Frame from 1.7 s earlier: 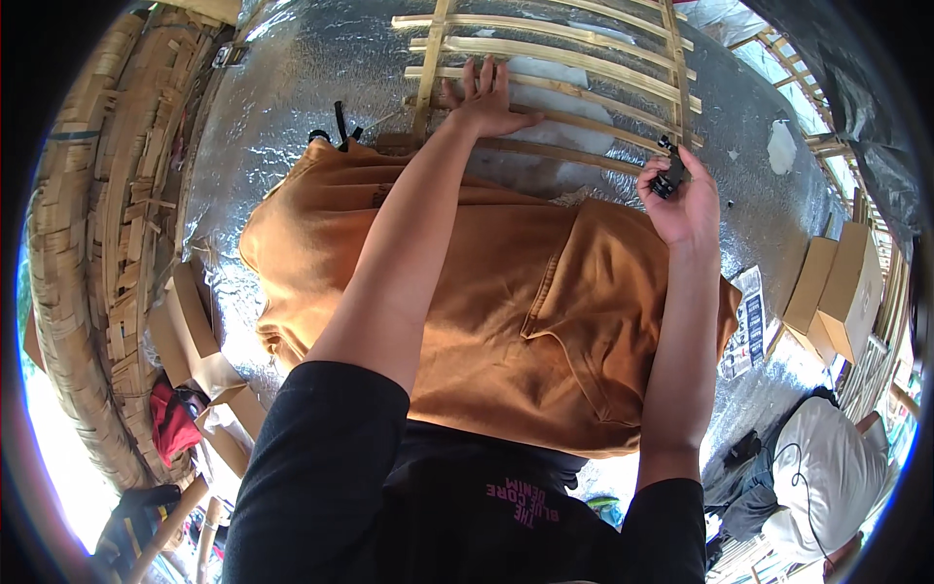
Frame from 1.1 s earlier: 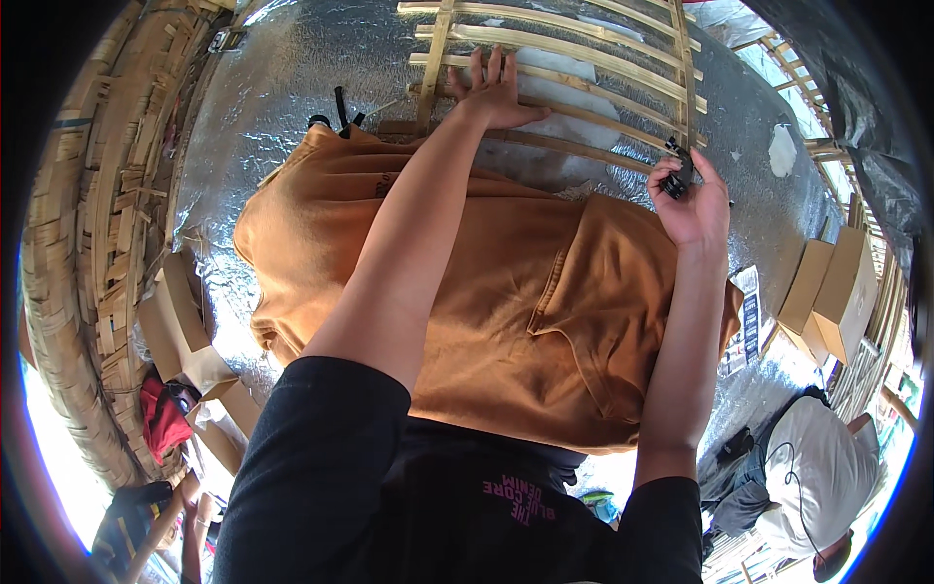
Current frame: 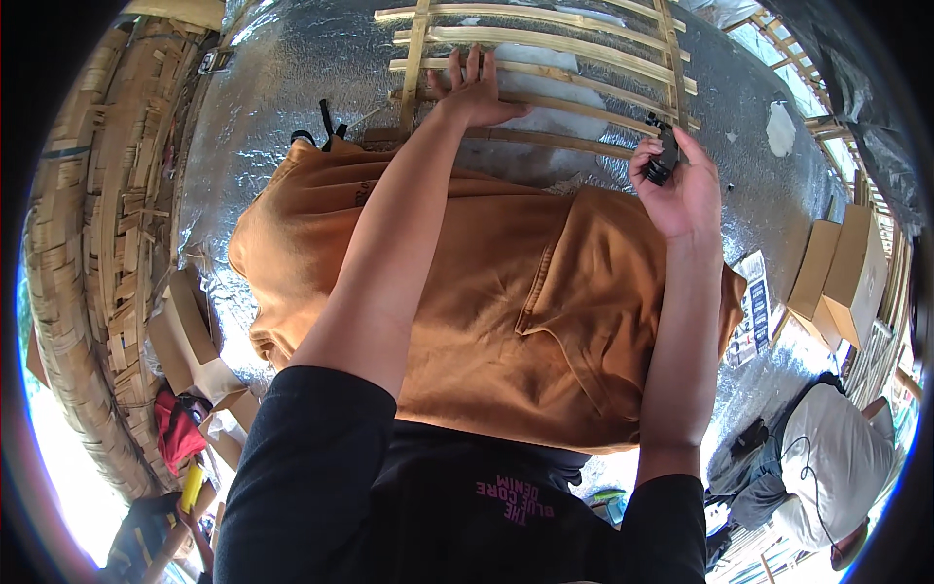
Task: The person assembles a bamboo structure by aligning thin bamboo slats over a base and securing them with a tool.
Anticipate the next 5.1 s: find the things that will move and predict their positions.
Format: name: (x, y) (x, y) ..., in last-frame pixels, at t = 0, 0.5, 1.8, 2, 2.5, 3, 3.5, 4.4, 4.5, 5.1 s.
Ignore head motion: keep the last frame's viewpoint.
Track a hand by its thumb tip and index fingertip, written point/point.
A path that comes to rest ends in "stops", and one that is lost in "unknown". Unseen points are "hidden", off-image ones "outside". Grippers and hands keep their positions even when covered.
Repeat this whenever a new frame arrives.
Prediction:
black claw hammer: (663, 153) (661, 155) (648, 151) (648, 150) (649, 151) (643, 144) outside (436, 12) outside outside
right hand: (675, 128)/(664, 134) (672, 126)/(666, 136) (659, 132)/(647, 142) (657, 131)/(647, 139) (658, 132)/(647, 141) (643, 139)/(635, 148) (450, 17)/(471, 11) (447, 31)/(462, 16) (434, 7)/outside (452, 20)/(470, 7)

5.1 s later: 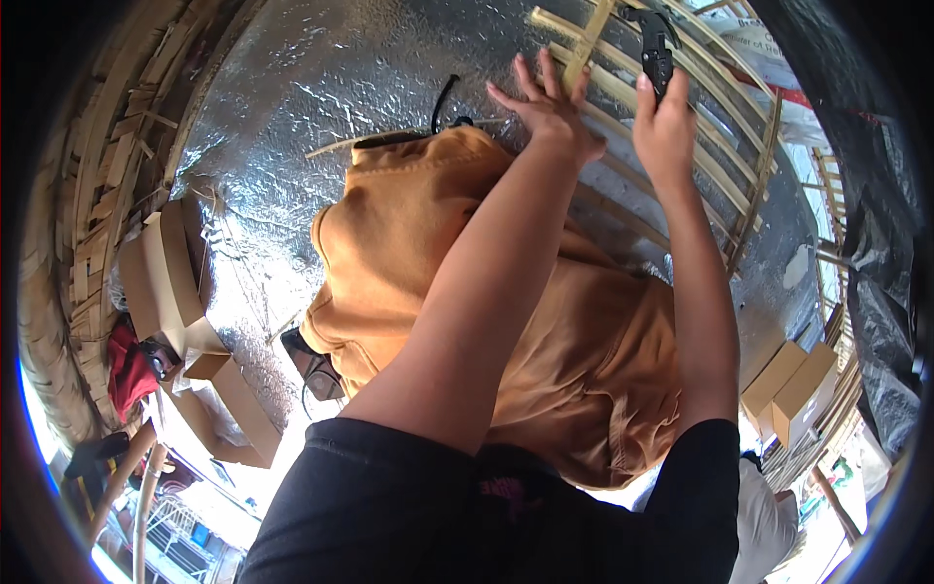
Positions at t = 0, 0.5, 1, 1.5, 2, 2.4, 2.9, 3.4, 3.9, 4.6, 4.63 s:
black claw hammer: (657, 53) (620, 57) (724, 243) (709, 227) (712, 221) (772, 230) (775, 225) (754, 226) (803, 258) (795, 268) (798, 270)
right hand: (626, 79)/(642, 73) (612, 83)/(632, 74) (722, 244)/(707, 244) (711, 214)/(705, 224) (713, 204)/(707, 214) (761, 238)/(761, 249) (754, 233)/(760, 241) (746, 240)/(751, 248) (789, 257)/(790, 263) (786, 267)/(788, 265) (790, 271)/(795, 269)

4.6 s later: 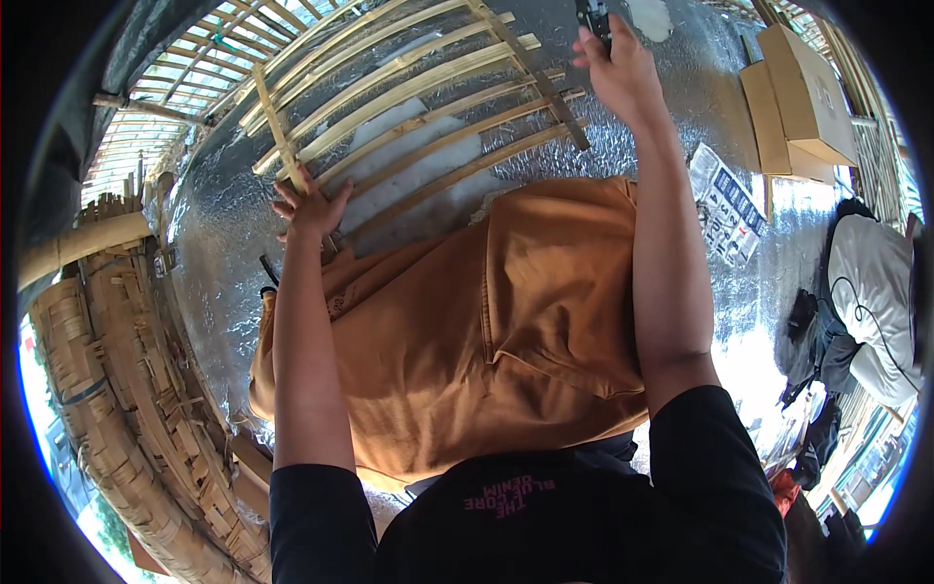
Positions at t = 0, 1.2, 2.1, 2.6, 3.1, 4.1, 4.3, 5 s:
black claw hammer: (594, 22) (552, 36) (534, 21) (545, 20) (510, 58) (464, 128) stops
right hand: (582, 35)/(597, 25) (560, 53)/(581, 56) (535, 54)/(551, 45) (544, 43)/(565, 42) (519, 70)/(536, 69) (490, 150)/(495, 129) (504, 151)/(495, 135) (493, 161)/(486, 139)

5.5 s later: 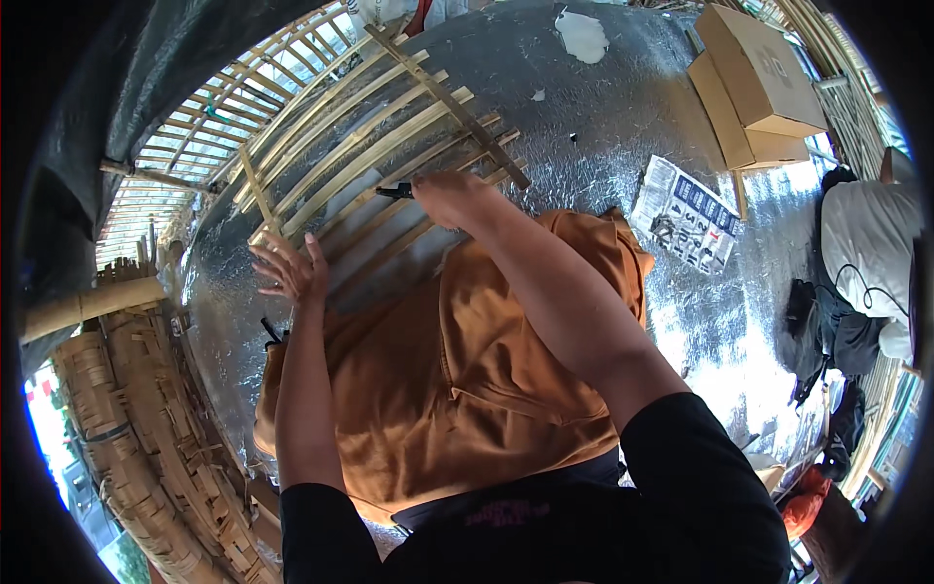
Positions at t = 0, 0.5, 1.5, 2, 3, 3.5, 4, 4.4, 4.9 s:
black claw hammer: (400, 191) (414, 141) (531, 107) (519, 120) (520, 156) (528, 103) (612, 126) (606, 191) (610, 194)
left hand: (309, 232)/(263, 232) (368, 187)/(327, 178) unknown
right hand: (445, 215)/(428, 192) (444, 160)/(444, 149) (529, 127)/(542, 115) (529, 138)/(541, 124) (541, 154)/(553, 139) (530, 127)/(543, 122) (606, 155)/(614, 151) (606, 214)/(620, 205) (609, 209)/(624, 208)

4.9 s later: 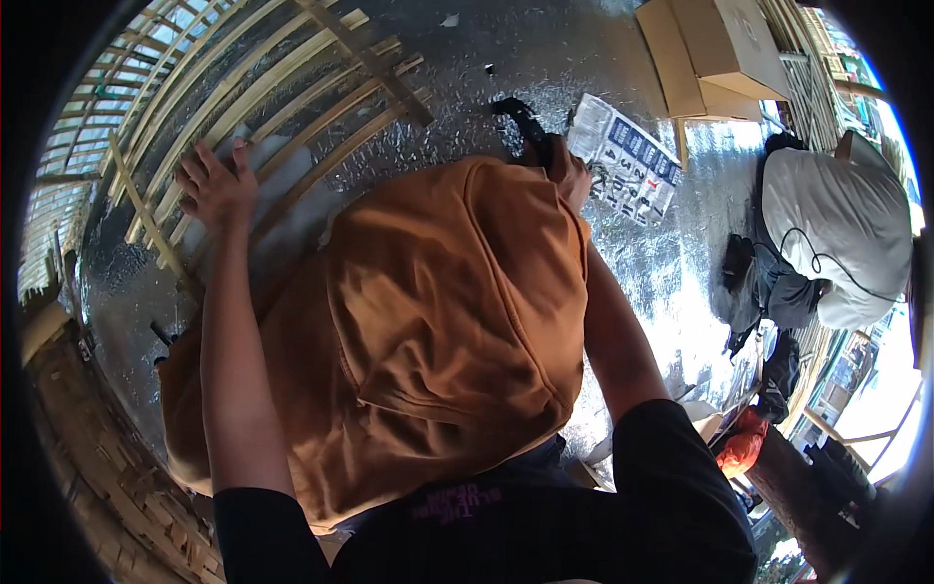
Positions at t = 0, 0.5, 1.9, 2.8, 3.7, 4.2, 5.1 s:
black claw hammer: (533, 133) (540, 129) (505, 55) (573, 250) (723, 239) (719, 296) (717, 179)
orange hoodie: (394, 343) (394, 343) (394, 343) (394, 343) (353, 399) (381, 413) (356, 418)
right hand: (530, 151)/(548, 149) (538, 149)/(555, 145) (489, 100)/(501, 80) (551, 264)/(589, 261) (686, 246)/(688, 242) (690, 289)/(681, 316) (675, 179)/(676, 203)

